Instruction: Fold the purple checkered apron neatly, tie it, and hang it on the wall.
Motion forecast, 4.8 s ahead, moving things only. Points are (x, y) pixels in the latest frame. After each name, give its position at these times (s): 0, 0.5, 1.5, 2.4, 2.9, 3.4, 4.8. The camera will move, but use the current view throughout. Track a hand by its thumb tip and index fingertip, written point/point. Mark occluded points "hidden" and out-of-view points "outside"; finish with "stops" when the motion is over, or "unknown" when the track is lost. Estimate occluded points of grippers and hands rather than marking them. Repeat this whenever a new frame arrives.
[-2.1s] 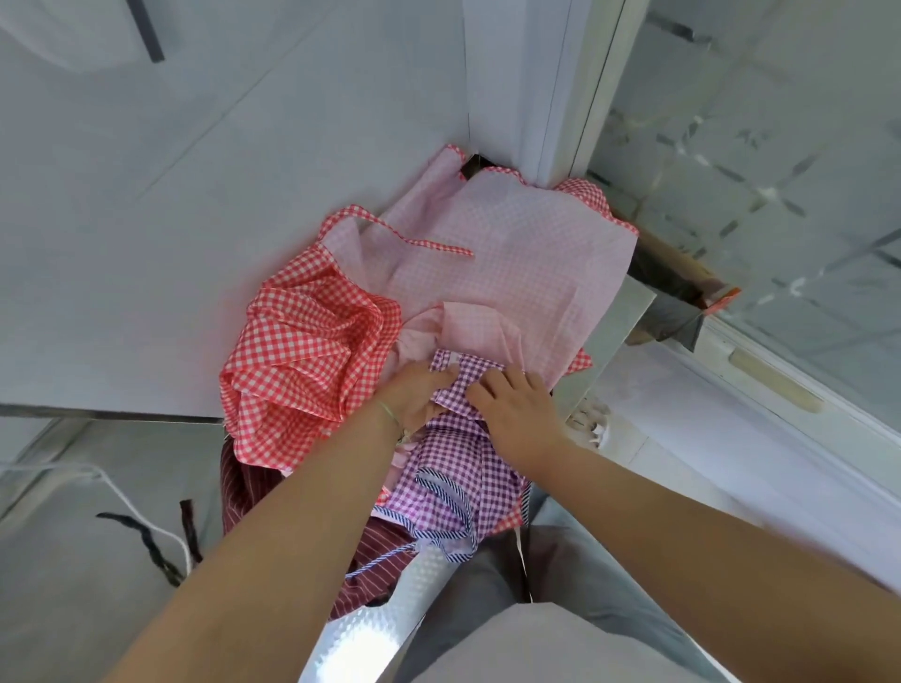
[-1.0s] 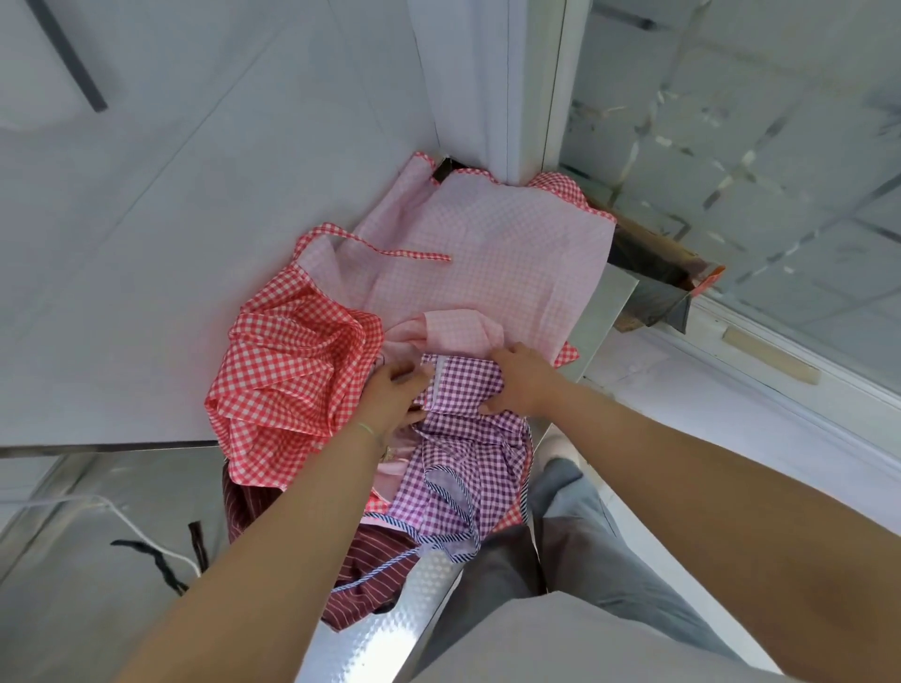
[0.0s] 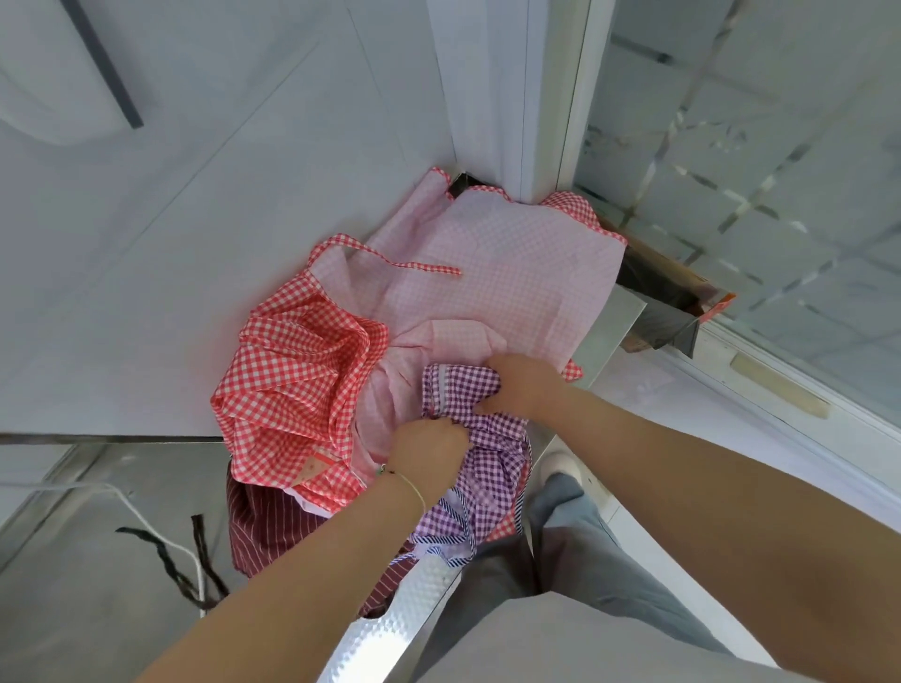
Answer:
purple checkered apron: (476, 458) (472, 437) (465, 457) (461, 315) (403, 227) (410, 154) (240, 175)
left hand: (465, 441)/(449, 442) (443, 379)/(453, 349) (469, 429)/(469, 406) (435, 316)/(450, 301) (372, 243)/(384, 214) (362, 203)/(331, 108) (244, 111)/(262, 105)
right hand: (469, 405)/(477, 379) (501, 386)/(489, 351) (503, 456)/(486, 447) (428, 247)/(429, 245) (423, 237)/(411, 198) (421, 178)/(401, 186) (383, 146)/(406, 211)

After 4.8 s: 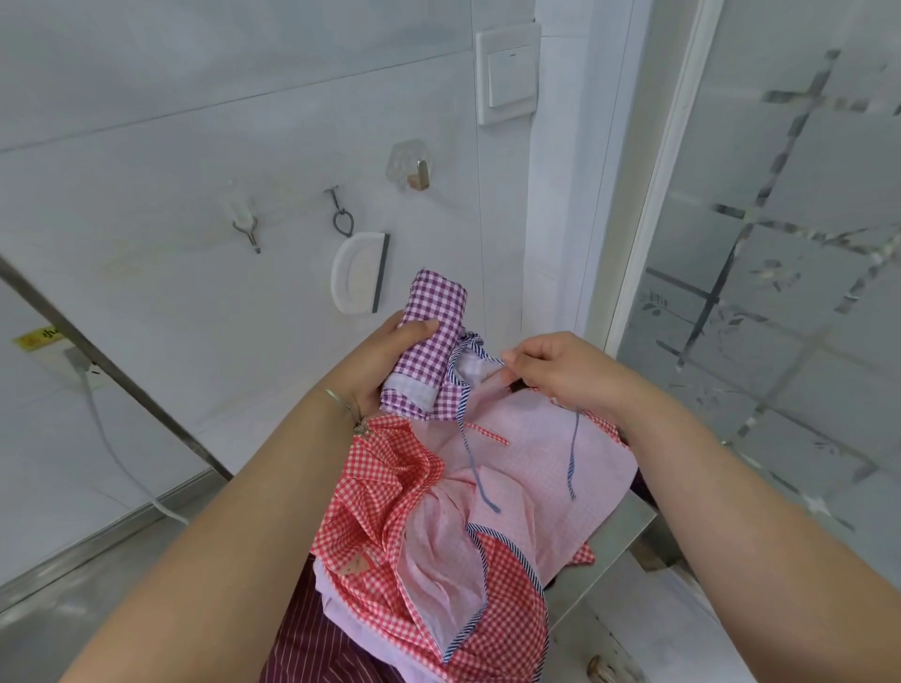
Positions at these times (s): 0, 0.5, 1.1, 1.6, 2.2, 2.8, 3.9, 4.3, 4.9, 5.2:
purple checkered apron: (429, 348) (504, 390) (489, 377) (470, 352) (436, 331) (508, 430) (443, 366) (499, 365) (481, 558) (484, 598)
left hand: (447, 326)/(443, 322) (519, 376)/(513, 374) (487, 314)/(516, 355) (454, 318)/(479, 337) (416, 313)/(438, 331) (509, 373)/(492, 405) (408, 340)/(426, 350) (442, 345)/(460, 356) (450, 557)/(452, 566) (470, 561)/(470, 575)
right hand: (499, 352)/(500, 382) (466, 302)/(473, 320) (465, 285)/(472, 300) (537, 263)/(533, 279) (527, 277)/(536, 308) (480, 330)/(497, 358) (512, 373)/(510, 392) (499, 365)/(501, 365) (502, 548)/(499, 552) (508, 604)/(505, 593)

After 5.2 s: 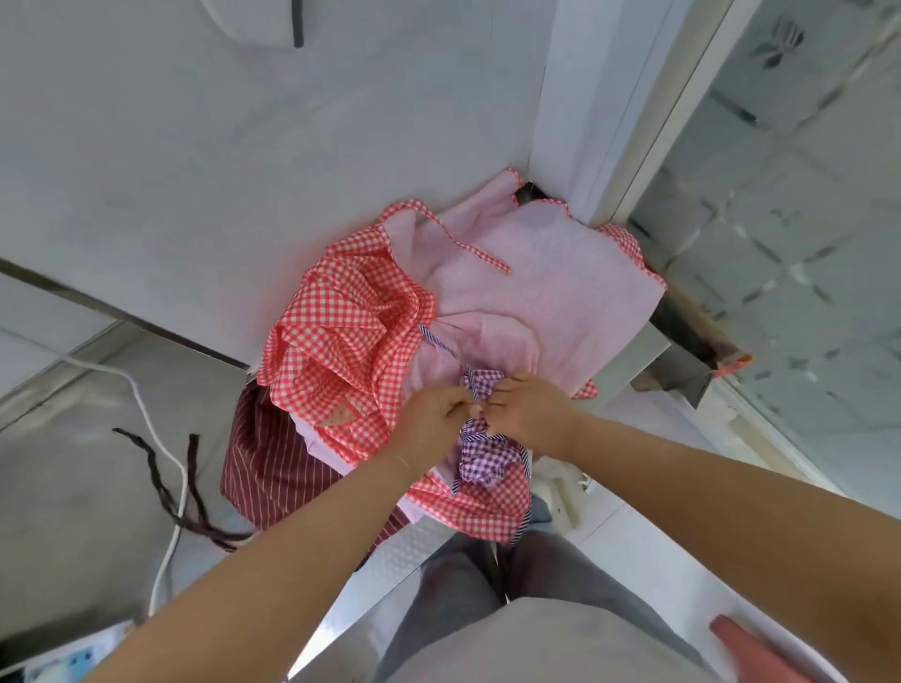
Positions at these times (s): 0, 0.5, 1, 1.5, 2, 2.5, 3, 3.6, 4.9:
purple checkered apron: (481, 437) (492, 448) (497, 451) (494, 442) (494, 445) (501, 439) (504, 438) (505, 420) (499, 422)
left hand: (467, 404)/(467, 417) (492, 421)/(500, 423) (507, 423)/(503, 428) (511, 417)/(506, 421) (499, 418)/(499, 421) (481, 433)/(495, 411) (481, 427)/(495, 409) (501, 384)/(507, 383) (493, 374)/(501, 367)
right hand: (506, 439)/(504, 430) (485, 405)/(505, 406) (477, 380)/(492, 395) (517, 415)/(518, 409) (506, 440)/(514, 449) (525, 403)/(513, 401) (511, 404)/(504, 395) (523, 387)/(517, 386) (509, 379)/(502, 378)

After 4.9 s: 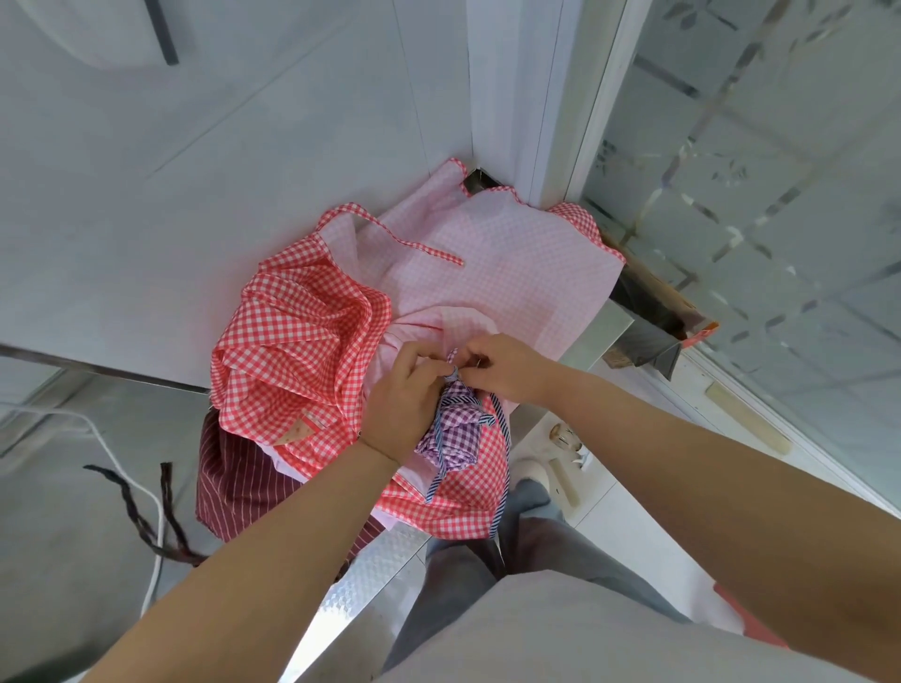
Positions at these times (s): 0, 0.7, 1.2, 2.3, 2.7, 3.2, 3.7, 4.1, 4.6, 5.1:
purple checkered apron: (456, 420) (457, 422) (460, 424) (467, 427) (468, 418) (466, 417) (468, 409) (495, 439) (492, 440) (484, 440)
left hand: (443, 373)/(451, 365) (439, 397)/(441, 394) (441, 393)/(439, 391) (450, 398)/(445, 405) (449, 398)/(448, 404) (448, 399)/(448, 397) (427, 411)/(447, 390) (485, 413)/(514, 404) (499, 402)/(499, 404) (483, 403)/(482, 410)
right hand: (463, 374)/(458, 374) (463, 397)/(454, 385) (465, 388)/(458, 386) (462, 392)/(479, 408) (490, 368)/(483, 376) (523, 371)/(520, 377) (526, 352)/(518, 361) (519, 356)/(514, 364) (525, 360)/(518, 365) (491, 410)/(503, 410)

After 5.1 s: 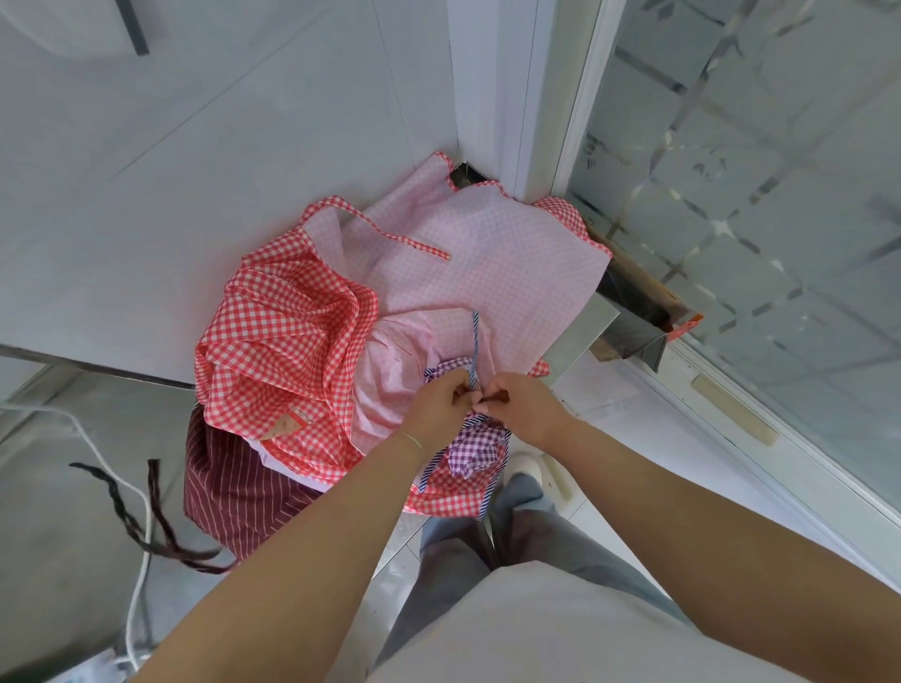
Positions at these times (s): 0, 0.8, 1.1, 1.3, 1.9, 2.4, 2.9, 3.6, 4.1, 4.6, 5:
purple checkered apron: (470, 434) (467, 430) (477, 433) (479, 434) (473, 421) (467, 416) (486, 297) (445, 66) outside outside outside
left hand: (469, 397)/(467, 403) (475, 408)/(471, 400) (462, 403)/(469, 399) (463, 399)/(465, 387) (444, 409)/(449, 412) (458, 388)/(452, 392) (462, 294)/(462, 280) (372, 26)/(372, 40) outside outside outside
right hand: (476, 403)/(488, 403) (501, 422)/(498, 430) (487, 386)/(480, 393) (481, 391)/(474, 393) (490, 404)/(493, 399) (452, 388)/(471, 390) (495, 231)/(455, 268) outside unknown

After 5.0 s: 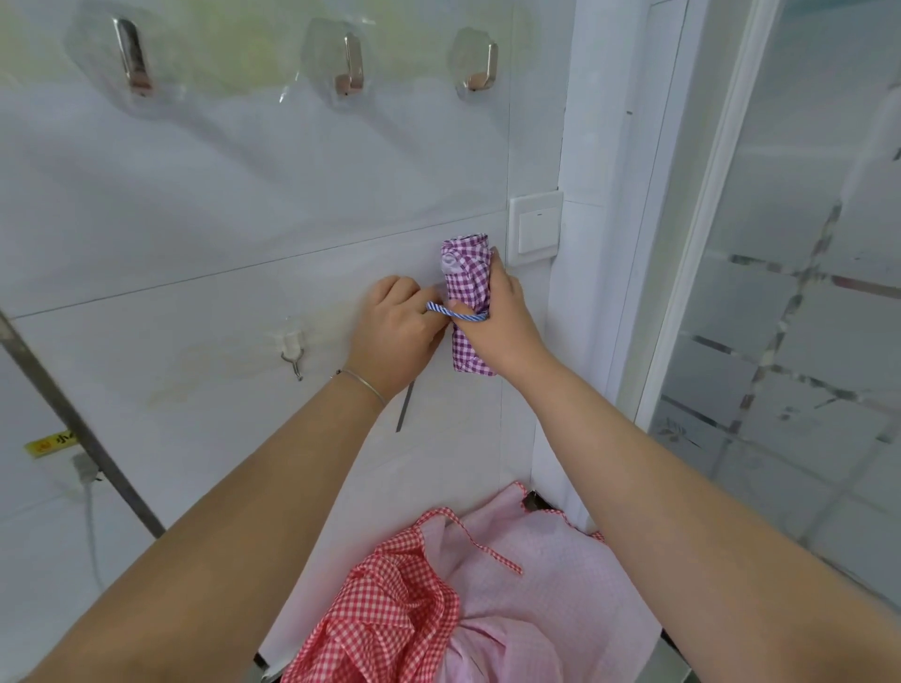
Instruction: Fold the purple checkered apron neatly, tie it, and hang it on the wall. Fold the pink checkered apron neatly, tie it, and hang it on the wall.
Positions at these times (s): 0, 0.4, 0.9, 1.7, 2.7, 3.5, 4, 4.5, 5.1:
purple checkered apron: (469, 301) (470, 321) stops
pink-red checkered apron with striped trim: (493, 655) (493, 655) outside outside (465, 678) (452, 664) (468, 670) outside outside
left hand: (435, 305)/(434, 318) (435, 425)/(442, 419) outside/(431, 654) outside/(459, 678) (424, 501)/(427, 529) (446, 531)/(421, 501) (485, 543)/(487, 533) (457, 493)/(456, 519) (428, 455)/(446, 458)
right hand: (445, 300)/(485, 248) (467, 405)/(510, 360) outside/(503, 675) (563, 631)/(581, 613) (523, 588)/(520, 599) (488, 588)/(487, 597) (507, 594)/(490, 593) (463, 542)/(457, 537) (437, 470)/(442, 469)

